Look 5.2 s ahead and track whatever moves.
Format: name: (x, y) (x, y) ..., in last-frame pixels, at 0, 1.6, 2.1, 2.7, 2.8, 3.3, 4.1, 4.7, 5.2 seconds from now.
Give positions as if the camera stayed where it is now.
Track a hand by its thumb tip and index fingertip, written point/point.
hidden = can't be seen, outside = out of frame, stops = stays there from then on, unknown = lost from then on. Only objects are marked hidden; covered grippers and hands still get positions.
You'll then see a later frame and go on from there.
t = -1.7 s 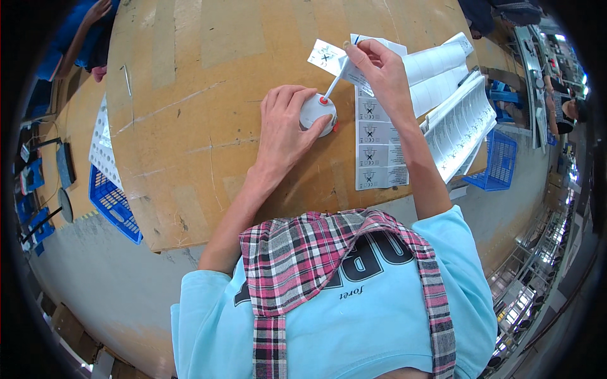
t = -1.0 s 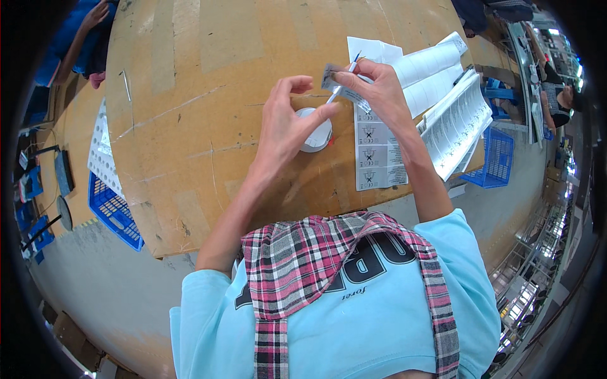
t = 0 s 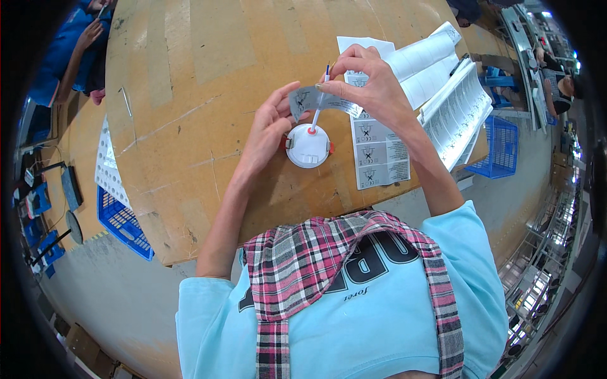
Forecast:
white round downlight with cable and red clips: (308, 146) (309, 135) (313, 134) (313, 125) (315, 123) (317, 121) (340, 137) (323, 95) (283, 123)
silver printed label sticker: (324, 98) (324, 84) (323, 80) (322, 75) (328, 78) (329, 79) (327, 92) (328, 96) (337, 122)
left hand: (299, 116)/(300, 85) (310, 76)/(317, 77) (306, 73)/(315, 74) (309, 73)/(314, 69) (313, 78)/(316, 72) (314, 78)/(315, 73) (329, 75)/(333, 74) (306, 103)/(308, 68) (288, 93)/(286, 88)
right hand: (324, 91)/(330, 81) (338, 84)/(341, 81) (338, 78)/(342, 75) (350, 79)/(365, 77) (330, 93)/(350, 92) (335, 94)/(340, 99) (339, 96)/(324, 85) (341, 93)/(349, 80) (336, 117)/(331, 96)

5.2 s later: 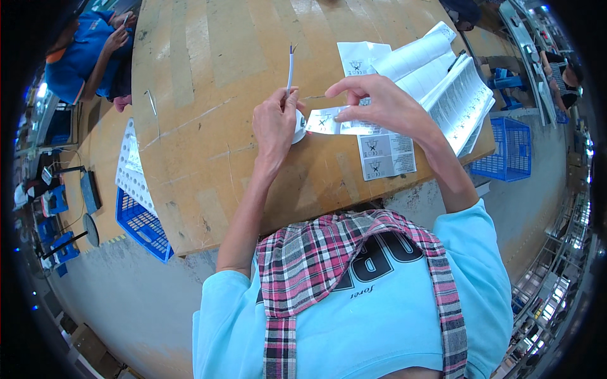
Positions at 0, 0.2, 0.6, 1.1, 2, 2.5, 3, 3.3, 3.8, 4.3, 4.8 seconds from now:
white round downlight with cable and red clips: (292, 125) (323, 129) (323, 129) (323, 129) (323, 129) (323, 129) (324, 138) (326, 141) (324, 134) (327, 144) (328, 144)
silver printed label sticker: (341, 121) (356, 118) (329, 101) (339, 109) (336, 90) (335, 89) (338, 94) (338, 93) (342, 89) (338, 103) (340, 108)
left hand: (297, 99)/(296, 95) (300, 97)/(299, 83) (294, 98)/(303, 78) (331, 106)/(327, 102) (324, 83)/(325, 83) (323, 82)/(325, 82) (329, 88)/(331, 88) (331, 87)/(337, 89) (326, 117)/(294, 84) (306, 98)/(313, 86) (343, 80)/(362, 91)
right hand: (340, 116)/(335, 98) (338, 110)/(331, 85) (339, 106)/(331, 78) (351, 108)/(350, 95) (351, 89)/(350, 80) (351, 88)/(350, 80) (348, 93)/(346, 87) (340, 89)/(351, 82) (349, 84)/(354, 86) (345, 97)/(351, 92) (345, 103)/(348, 96)

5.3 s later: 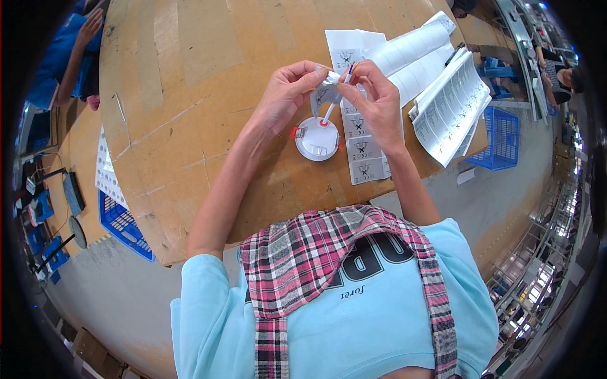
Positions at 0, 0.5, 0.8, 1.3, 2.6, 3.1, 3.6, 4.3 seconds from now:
silver printed label sticker: (327, 89) (327, 86) (325, 88) (334, 93) (301, 119) (358, 104) (324, 129) (316, 93)
left hand: (321, 71)/(328, 76) (317, 68)/(323, 72) (319, 71)/(329, 66) (326, 115)/(327, 93) (322, 144)/(315, 125) (319, 148)/(298, 111) (316, 128)/(307, 118) (297, 90)/(297, 91)
right hand: (337, 91)/(343, 83) (343, 83)/(346, 75) (340, 89)/(348, 79) (333, 91)/(344, 82) (299, 114)/(309, 112) (349, 95)/(352, 99) (337, 125)/(347, 109) (337, 96)/(344, 92)

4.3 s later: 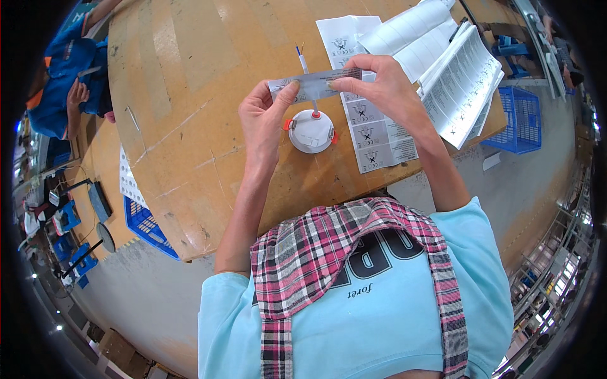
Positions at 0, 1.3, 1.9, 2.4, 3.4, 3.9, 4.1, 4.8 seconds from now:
white round downlight with cable and red clips: (311, 131) (311, 131) (311, 131) (305, 135) (299, 147) (305, 142) (308, 141) (311, 132)
silver printed label sticker: (314, 85) (313, 79) (316, 85) (325, 83) (318, 105) (323, 93) (322, 90) (319, 79)
left hand: (293, 85)/(294, 86) (293, 79)/(295, 80) (295, 80)/(302, 79) (295, 76)/(291, 66) (334, 66)/(354, 73) (313, 75)/(322, 72) (311, 73)/(316, 75) (303, 65)/(310, 71)
right hand: (335, 85)/(344, 81) (332, 77)/(341, 73) (336, 83)/(338, 65) (323, 76)/(336, 72) (324, 102)/(327, 91) (331, 93)/(333, 86) (333, 89)/(337, 83) (334, 71)/(338, 71)

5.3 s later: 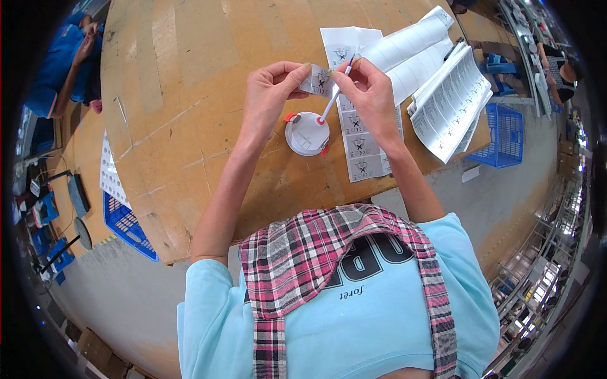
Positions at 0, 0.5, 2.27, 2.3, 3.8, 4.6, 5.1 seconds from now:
white round downlight with cable and red clips: (307, 134) (309, 130) (299, 120) (298, 120) (305, 132) (298, 126) (302, 131)
left hand: (305, 66)/(311, 72) (303, 69)/(309, 71) (302, 67)/(299, 67) (302, 67)/(299, 68) (292, 71)/(286, 68) (276, 67)/(266, 58) (312, 114)/(311, 103)
right hand: (336, 75)/(338, 76) (337, 75)/(340, 77) (331, 85)/(314, 61) (329, 86)/(312, 64) (354, 88)/(359, 61) (317, 79)/(326, 78) (324, 81)/(326, 71)

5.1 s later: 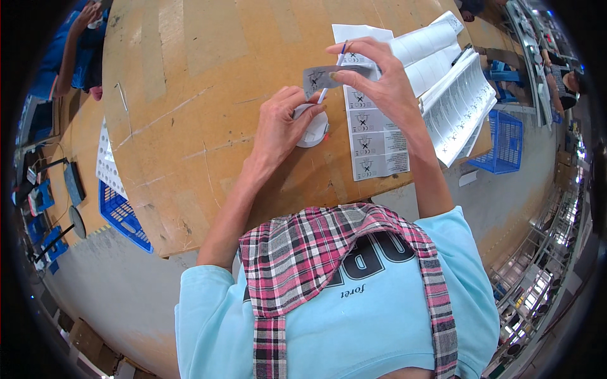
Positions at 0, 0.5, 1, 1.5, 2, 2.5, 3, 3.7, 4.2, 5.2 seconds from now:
white round downlight with cable and red clips: (309, 126) (317, 137) (317, 137) (319, 128) (320, 128) (320, 128) (320, 128) (320, 128) (318, 124) (303, 119)
silver printed label sticker: (334, 77) (333, 94) (337, 89) (345, 100) (332, 114) (318, 87) (313, 78) (317, 75) (325, 75) (332, 80)
left hand: (320, 110)/(320, 98) (327, 119)/(322, 110) (331, 107)/(326, 101) (309, 98)/(316, 93) (329, 110)/(317, 94) (303, 84)/(301, 82) (296, 75)/(297, 76) (303, 73)/(305, 74) (325, 83)/(317, 65) (316, 68)/(325, 60)
right hand: (335, 77)/(338, 67) (341, 94)/(343, 84) (342, 83)/(348, 79) (350, 96)/(353, 95) (338, 103)/(340, 95) (334, 78)/(332, 72) (328, 68)/(327, 64) (335, 74)/(332, 58) (326, 74)/(334, 68) (342, 79)/(347, 75)

